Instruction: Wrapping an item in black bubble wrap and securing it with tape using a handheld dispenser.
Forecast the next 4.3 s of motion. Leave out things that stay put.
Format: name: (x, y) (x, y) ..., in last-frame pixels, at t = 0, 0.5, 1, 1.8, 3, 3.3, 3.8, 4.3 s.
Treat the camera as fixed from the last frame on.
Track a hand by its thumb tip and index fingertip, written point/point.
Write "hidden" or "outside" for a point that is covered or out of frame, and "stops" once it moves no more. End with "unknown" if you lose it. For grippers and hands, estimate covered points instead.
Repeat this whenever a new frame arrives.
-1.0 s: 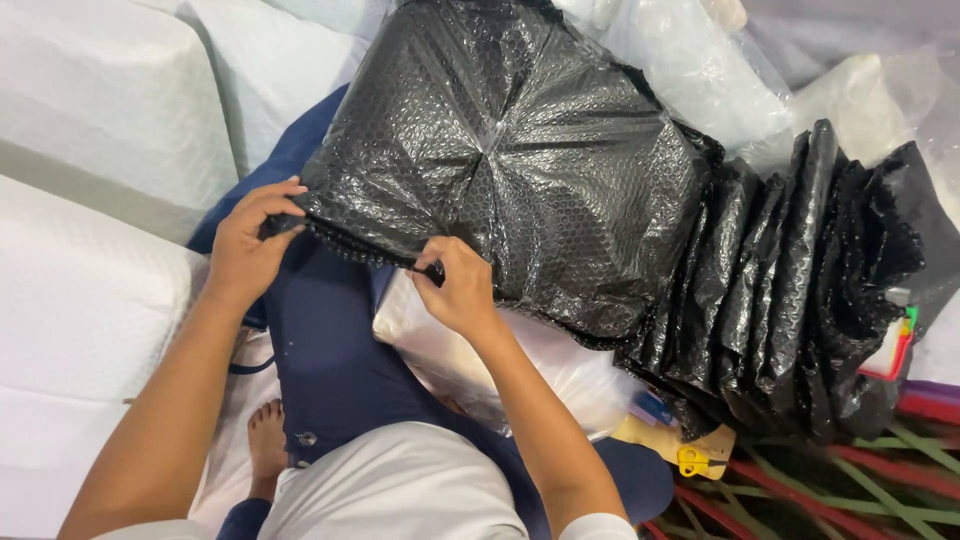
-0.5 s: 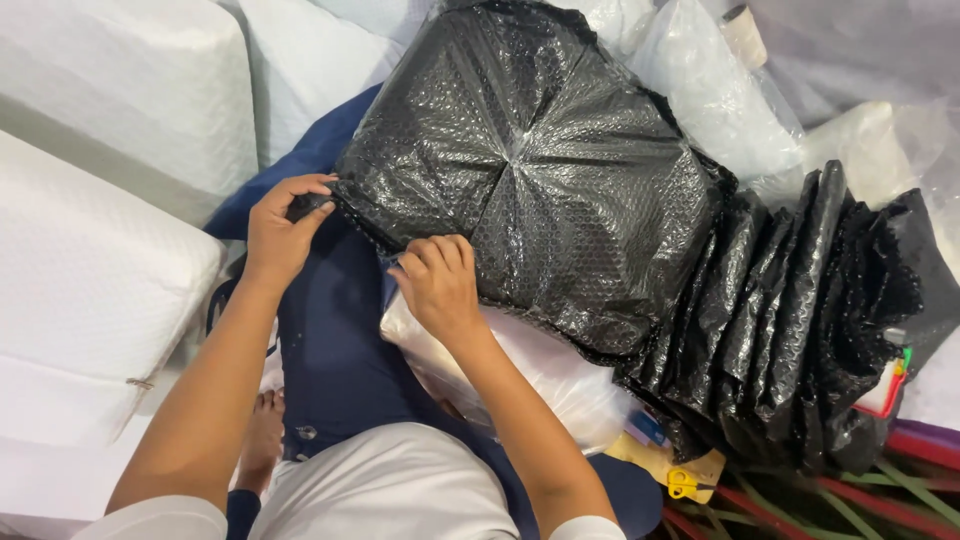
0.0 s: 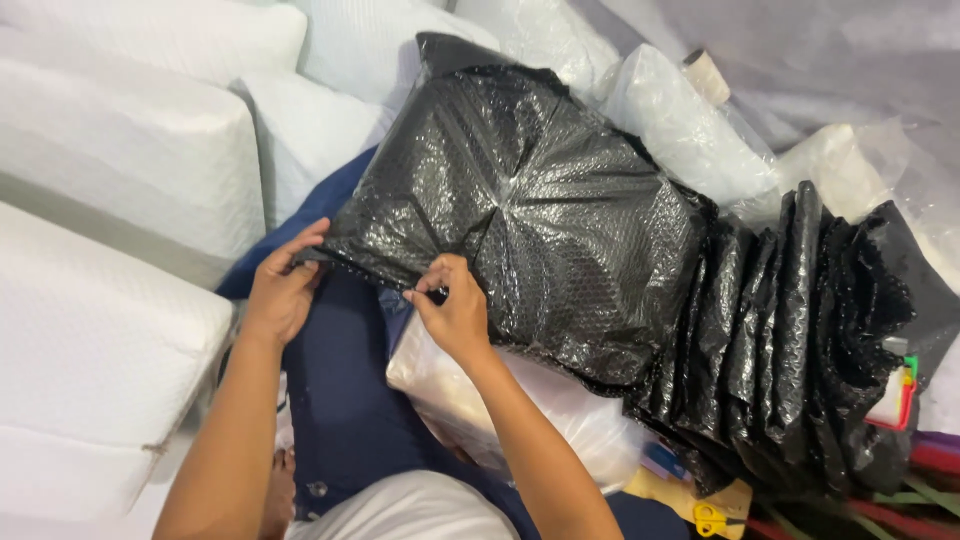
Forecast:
left hand: (326, 261)/(326, 240) (336, 217)/(335, 227) (356, 218)/(353, 226) (342, 221)/(344, 216) (347, 218)/(353, 208) (348, 225)/(353, 209) (376, 234)/(368, 208) (385, 233)/(374, 210)
right hand: (409, 293)/(435, 271) (407, 293)/(436, 269) (354, 214)/(374, 185) (351, 200)/(371, 165) (350, 178)/(348, 171) (375, 196)/(370, 168) (368, 168)/(366, 161) (360, 195)/(359, 193)

